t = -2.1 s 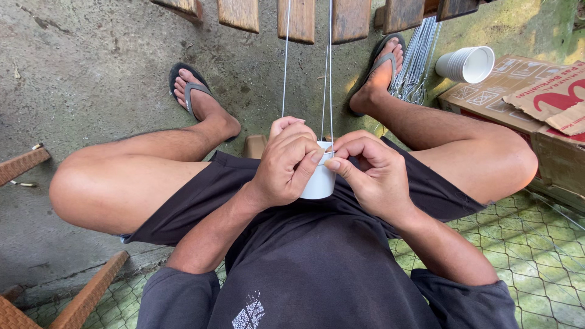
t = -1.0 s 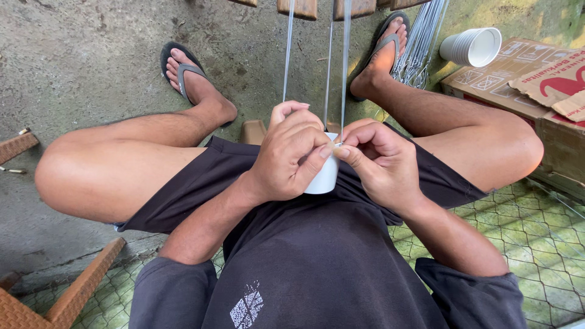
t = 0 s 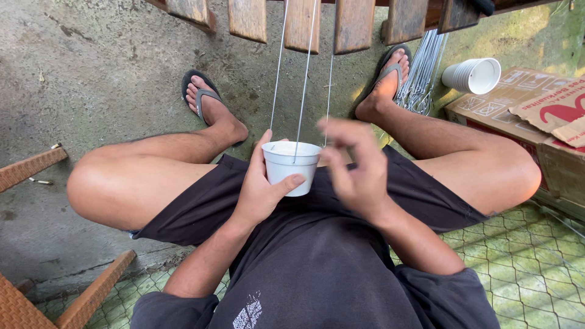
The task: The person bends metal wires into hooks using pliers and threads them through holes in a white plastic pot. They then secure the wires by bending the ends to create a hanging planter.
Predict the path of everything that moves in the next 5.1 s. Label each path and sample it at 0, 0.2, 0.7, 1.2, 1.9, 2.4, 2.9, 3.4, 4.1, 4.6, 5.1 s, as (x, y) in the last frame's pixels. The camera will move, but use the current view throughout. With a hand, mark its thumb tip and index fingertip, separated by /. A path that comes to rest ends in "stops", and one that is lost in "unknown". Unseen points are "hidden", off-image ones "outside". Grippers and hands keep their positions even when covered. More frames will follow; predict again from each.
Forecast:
white plastic pot: (292, 168) (290, 169) (292, 163) (291, 163) (292, 163) (293, 161) (295, 166) (299, 167) (302, 168) (313, 206) (311, 256)
three-strand metal wire hanger: (308, 59) (303, 58) (298, 50) (307, 70) (307, 73) (307, 68) (309, 71) (315, 70) (319, 46) (320, 49) (353, 98)
left hand: (300, 178)/(272, 133) (298, 176)/(272, 135) (285, 161)/(292, 136) (274, 154)/(303, 139) (270, 152)/(303, 140) (274, 151)/(303, 139) (283, 160)/(305, 143) (290, 164)/(313, 146) (289, 165)/(312, 146) (305, 216)/(321, 181) (308, 284)/(309, 220)
right hand: (328, 149)/(334, 130) (330, 124)/(329, 106) (333, 125)/(326, 110) (327, 140)/(325, 125) (326, 148)/(319, 130) (325, 147)/(319, 131) (325, 149)/(319, 146) (331, 147)/(325, 147) (332, 159)/(329, 147) (346, 197)/(341, 182) (342, 264)/(341, 252)

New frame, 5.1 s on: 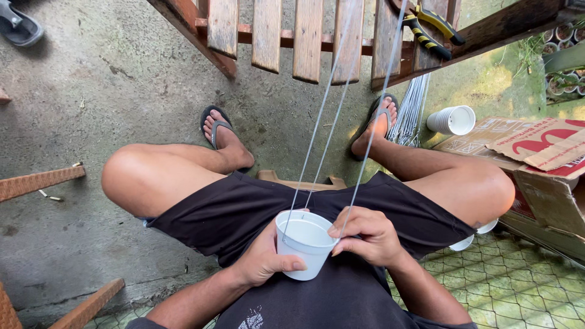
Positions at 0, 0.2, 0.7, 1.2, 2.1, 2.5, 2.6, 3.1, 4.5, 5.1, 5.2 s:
white plastic pot: (306, 243) (316, 234) (337, 148) (353, 98) (331, 65) (319, 64) (320, 62) (310, 64) (312, 78) stops
three-strand metal wire hanger: (345, 96) (366, 103) (399, 21) outside outside outside outside outside outside outside outside
rusty pliers with yellow and black handles: (420, 20) (420, 20) (420, 20) (420, 20) (418, 7) (417, 0) outside outside (385, 29) (392, 30) (391, 29)
left hand: (302, 264)/(306, 213) (306, 261)/(321, 199) (326, 189)/(347, 104) (350, 151)/(347, 56) (331, 105)/(332, 44) (319, 106)/(322, 48) (319, 105)/(323, 47) (306, 112)/(312, 46) (309, 127)/(312, 44) stops
right hand: (336, 249)/(336, 236) (351, 257)/(349, 236) (366, 86)/(355, 77) (362, 11)/(356, 10) outside outside outside outside (424, 19)/(402, 2) (422, 21)/(406, 0) (421, 20)/outside

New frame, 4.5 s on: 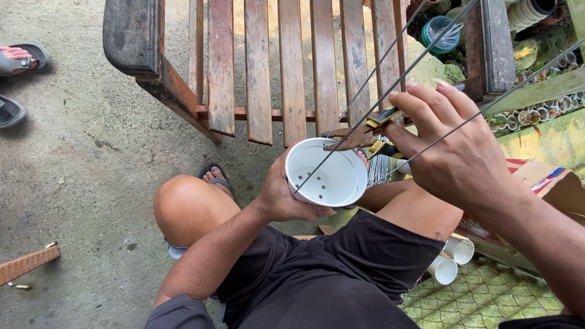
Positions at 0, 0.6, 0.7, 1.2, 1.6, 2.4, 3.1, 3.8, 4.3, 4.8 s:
three-strand metal wire hanger: (402, 73) (399, 72) (396, 74) (403, 78) (380, 76) (395, 81) (404, 82) (405, 83) (398, 82) (390, 83)
rusty pliers with yellow and black handles: (377, 133) (382, 133) (381, 132) (380, 133) (379, 134) (381, 141) stops
right hand: (412, 139)/(394, 128) (410, 139)/(397, 126) (410, 139)/(398, 126) (408, 139)/(395, 129) (408, 140)/(397, 123) (410, 148)/(401, 133) (416, 151)/(401, 140) (414, 151)/(408, 146) (410, 149)/(402, 140) (411, 155)/(405, 146)

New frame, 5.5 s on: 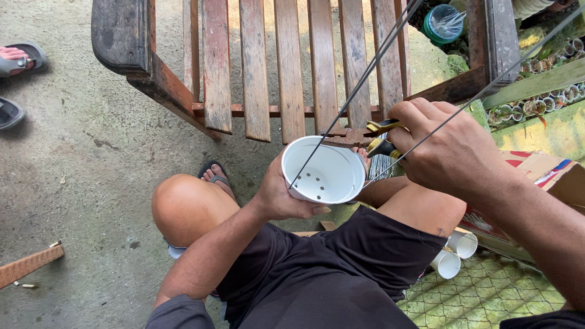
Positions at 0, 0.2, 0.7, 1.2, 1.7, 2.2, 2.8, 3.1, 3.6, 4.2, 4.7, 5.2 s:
white plastic pot: (323, 170) (323, 170) (328, 170) (326, 173) (331, 170) (368, 168) (388, 138) (373, 140) (345, 147) (353, 171) (346, 162) (352, 171)
three-strand metal wire hanger: (370, 69) (368, 70) (408, 73) (409, 75) (388, 67) (415, 88) (449, 89) (391, 78) (349, 78) (364, 106) (359, 99) (397, 112)
rusty pliers with yellow and black handles: (376, 137) (375, 137) (377, 135) (376, 137) (380, 137) (409, 102) (465, 126) (448, 148) (439, 171) (390, 99) (390, 90) (424, 96)
left hand: (324, 211)/(316, 145) (324, 210)/(316, 144) (330, 213)/(323, 142) (328, 216)/(321, 144) (334, 212)/(325, 140) (361, 209)/(359, 134) (366, 169)/(344, 104) (391, 194)/(350, 105) (355, 189)/(340, 125) (351, 217)/(345, 143) (349, 205)/(336, 136) (352, 218)/(342, 141)
right hand: (410, 149)/(402, 137) (410, 152)/(402, 139) (413, 140)/(403, 129) (412, 144)/(410, 140) (410, 148)/(404, 139) (400, 124)/(365, 121) (448, 137)/(418, 110) (425, 157)/(408, 127) (418, 169)/(405, 140) (373, 112)/(365, 107) (368, 101)/(362, 103) (402, 117)/(399, 106)

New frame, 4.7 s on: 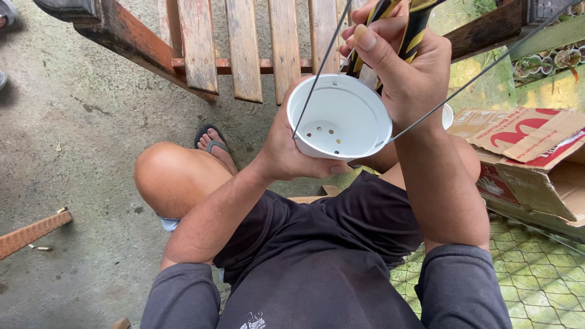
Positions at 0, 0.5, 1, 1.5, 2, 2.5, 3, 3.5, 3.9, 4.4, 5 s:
three-strand metal wire hanger: (355, 37) (401, 52) (416, 61) (401, 59) (398, 56) (386, 57) (376, 48) (365, 42) (365, 37) (374, 30) (370, 33)
rusty pliers with yellow and black handles: (393, 20) (438, 31) (433, 68) (412, 73) (411, 75) (407, 74) (405, 70) (398, 67) (400, 60) (403, 59) (398, 65)
left hand: (342, 169)/(328, 88) (344, 184)/(333, 93) (350, 182)/(332, 95) (349, 180)/(332, 92) (349, 177)/(333, 92) (346, 176)/(331, 93) (349, 170)/(330, 86) (346, 165)/(326, 83) (347, 161)/(328, 80) stops
right hand: (363, 36)/(357, 41) (408, 60)/(405, 46) (484, 74)/(465, 49) (461, 73)/(462, 55) (450, 64)/(450, 51) (448, 71)/(449, 56) (442, 61)/(441, 44) (432, 59)/(439, 48) (440, 55)/(444, 44) (444, 57)/(447, 47) (441, 68)/(438, 55)

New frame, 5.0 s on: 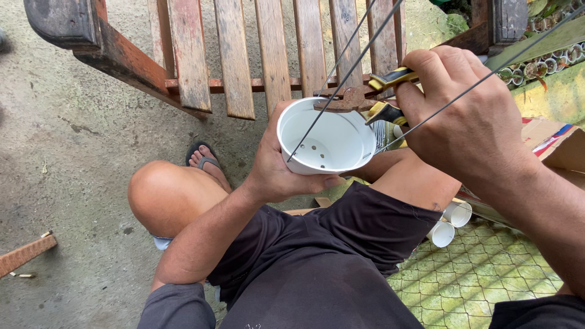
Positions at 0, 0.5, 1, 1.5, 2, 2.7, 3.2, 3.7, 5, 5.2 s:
white plastic pot: (326, 136) (323, 136) (324, 139) (325, 142) (326, 135) (318, 109) (318, 99) (308, 114) (323, 138) (320, 136)
three-strand metal wire hanger: (353, 69) (357, 50) (356, 57) (357, 58) (363, 36) (345, 16) (383, 17) (314, 13) (358, 28) (345, 30)
rusty pliers with yellow and black handles: (378, 97) (375, 97) (376, 98) (376, 101) (375, 96) (364, 57) (386, 102) (379, 142) (389, 98) (387, 102)
left hand: (335, 184)/(316, 107) (332, 182)/(314, 110) (332, 184)/(316, 112) (333, 188)/(317, 115) (330, 182)/(315, 104) (319, 157)/(290, 81) (316, 148)/(283, 65) (334, 167)/(295, 88) (340, 183)/(314, 104) (337, 183)/(310, 104)
right hand: (415, 100)/(412, 89) (409, 101)/(411, 97) (411, 99)/(412, 100) (406, 113)/(405, 101) (380, 116)/(380, 105) (358, 71)/(313, 64) (371, 107)/(349, 79) (350, 141)/(347, 109) (397, 93)/(434, 93) (387, 95)/(429, 92)

